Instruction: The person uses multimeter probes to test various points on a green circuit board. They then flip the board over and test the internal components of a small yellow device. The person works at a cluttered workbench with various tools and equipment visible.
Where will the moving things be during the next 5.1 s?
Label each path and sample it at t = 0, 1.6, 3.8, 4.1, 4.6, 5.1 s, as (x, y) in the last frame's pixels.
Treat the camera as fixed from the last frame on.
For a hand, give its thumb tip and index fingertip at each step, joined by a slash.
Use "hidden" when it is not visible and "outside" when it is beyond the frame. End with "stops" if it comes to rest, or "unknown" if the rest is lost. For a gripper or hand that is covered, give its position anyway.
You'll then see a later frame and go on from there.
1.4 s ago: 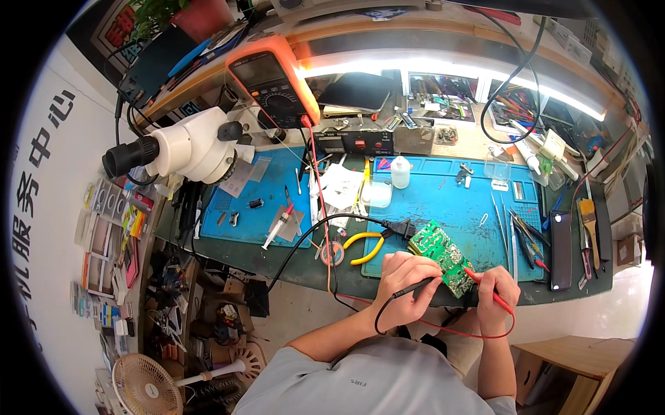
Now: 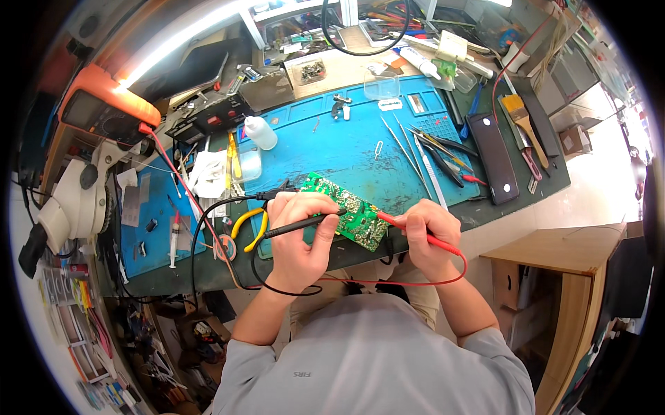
black multimeter probe: (301, 224) (304, 228) (325, 220) (326, 219) stops

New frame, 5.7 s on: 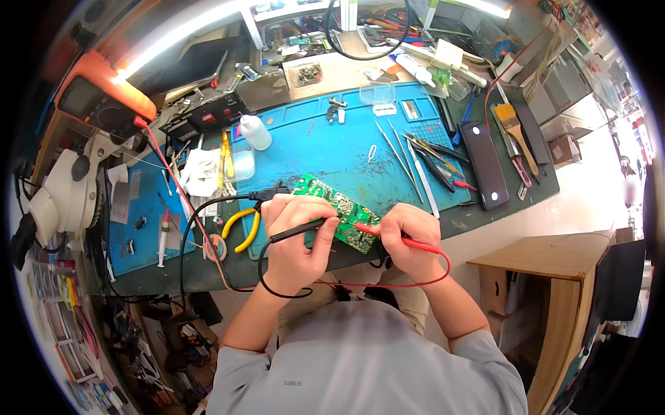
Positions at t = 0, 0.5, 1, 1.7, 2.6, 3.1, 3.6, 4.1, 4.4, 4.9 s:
black multimeter probe: (301, 229) (299, 229) (298, 231) (290, 265) (310, 266) (307, 266) (305, 268) (316, 269) (321, 266) (312, 267)
red multimeter probe: (396, 239) (396, 239) (403, 240) (424, 239) (421, 238) (420, 238) (419, 238) (424, 238) (423, 235) (420, 234)
left hand: (336, 217)/(330, 217) (335, 218)/(329, 217) (333, 219)/(329, 218) (326, 247)/(320, 243) (343, 251)/(338, 244) (340, 250)/(336, 245) (340, 252)/(335, 248) (344, 252)/(344, 246) (349, 251)/(348, 245) (344, 247)/(343, 244)
right hand: (379, 218)/(387, 234) (379, 218)/(388, 234) (391, 218)/(392, 234) (410, 216)/(412, 233) (405, 211)/(403, 233) (404, 212)/(405, 234) (404, 212)/(405, 234) (414, 215)/(411, 234) (419, 211)/(414, 233) (413, 209)/(409, 229)

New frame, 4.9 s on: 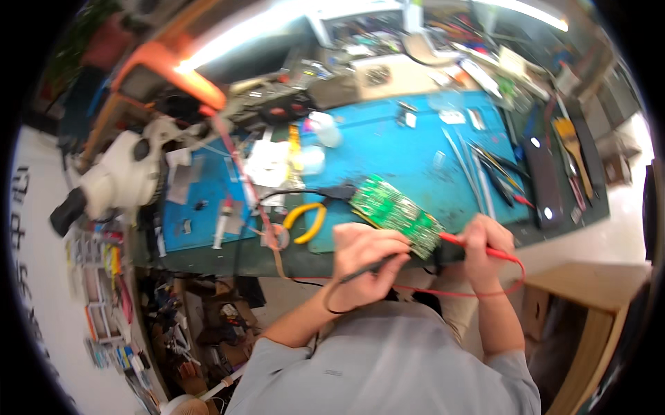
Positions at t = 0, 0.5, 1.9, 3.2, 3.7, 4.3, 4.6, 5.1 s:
right hand: (472, 222)/(466, 240) (464, 224)/(463, 245) (474, 224)/(464, 241) (464, 234)/(457, 246) (469, 232)/(461, 246) (465, 231)/(459, 247) stops

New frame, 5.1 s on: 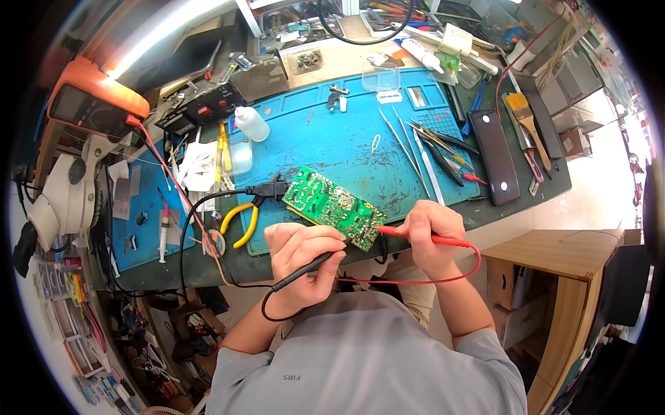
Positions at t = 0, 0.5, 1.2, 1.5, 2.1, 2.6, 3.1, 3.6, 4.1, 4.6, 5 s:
red multimeter probe: (422, 237) (427, 237) (425, 244) (424, 245) (425, 245) (425, 245) (406, 240) (414, 238) (409, 242) stops
left hand: (344, 250)/(341, 247) (346, 250)/(344, 247) (343, 253)/(340, 250) (342, 256)/(339, 251) (345, 257)/(338, 250) (326, 246)/(321, 242) (328, 242)/(323, 239) (328, 242)/(324, 239) (329, 246)/(325, 241) stops
right hand: (411, 216)/(407, 233) (419, 216)/(411, 232) (411, 219)/(409, 237) (413, 221)/(410, 238) (412, 223)/(413, 241) (407, 226)/(409, 239) (386, 232)/(387, 230) (401, 220)/(396, 229) (391, 235)/(398, 237) (388, 233)/(393, 236) (394, 228)/(394, 231)

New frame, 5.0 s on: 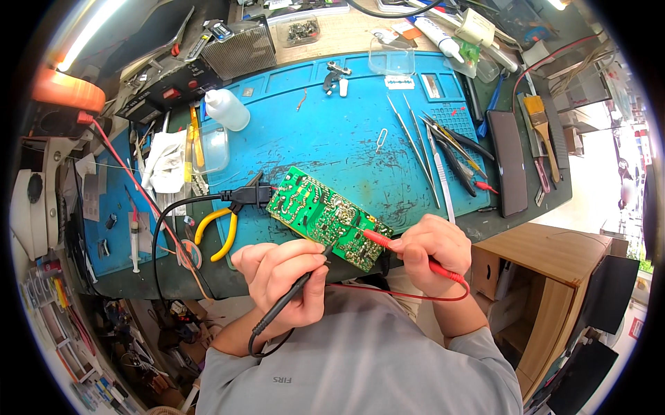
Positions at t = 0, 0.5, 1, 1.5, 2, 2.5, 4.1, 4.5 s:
black multimeter probe: (290, 295) (291, 298) (305, 286) (301, 289) (291, 292) (304, 286) (289, 286) (288, 291)
right hand: (397, 241)/(398, 246) (397, 241)/(399, 246) (414, 234)/(410, 241) (406, 233)/(407, 241) (399, 238)/(401, 244) (406, 230)/(405, 242) (402, 230)/(399, 241) (398, 233)/(400, 243)

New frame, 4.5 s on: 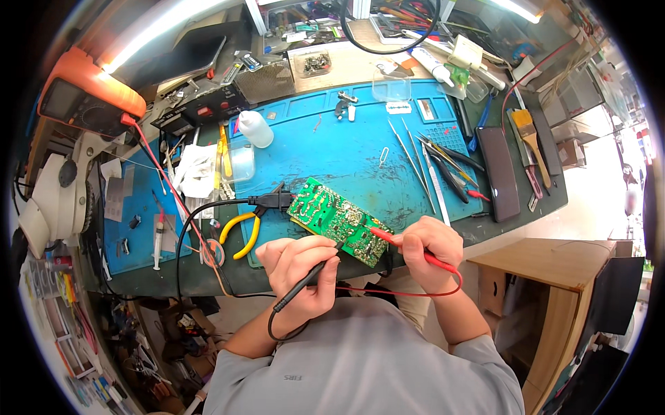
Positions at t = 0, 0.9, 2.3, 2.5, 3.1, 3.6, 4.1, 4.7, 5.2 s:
black multimeter probe: (302, 284) (313, 281) (300, 280) (293, 288) (293, 301) (294, 300) (302, 299) (310, 293) hidden
red multimeter probe: (414, 250) (417, 249) (411, 252) (411, 252) (426, 249) (431, 255) (433, 259) (429, 261) (427, 259)
left hand: (335, 255)/(332, 252) (340, 252)/(339, 249) (332, 255)/(329, 250) (325, 265)/(320, 260) (316, 288)/(306, 281) (320, 285)/(310, 276) (336, 275)/(329, 270) (349, 272)/(342, 266) unknown
right hand: (399, 235)/(401, 244) (405, 230)/(404, 239) (399, 234)/(400, 243) (394, 234)/(403, 246) (420, 231)/(417, 244) (423, 233)/(423, 249) (422, 236)/(423, 254) (420, 236)/(415, 256) (416, 237)/(413, 256)

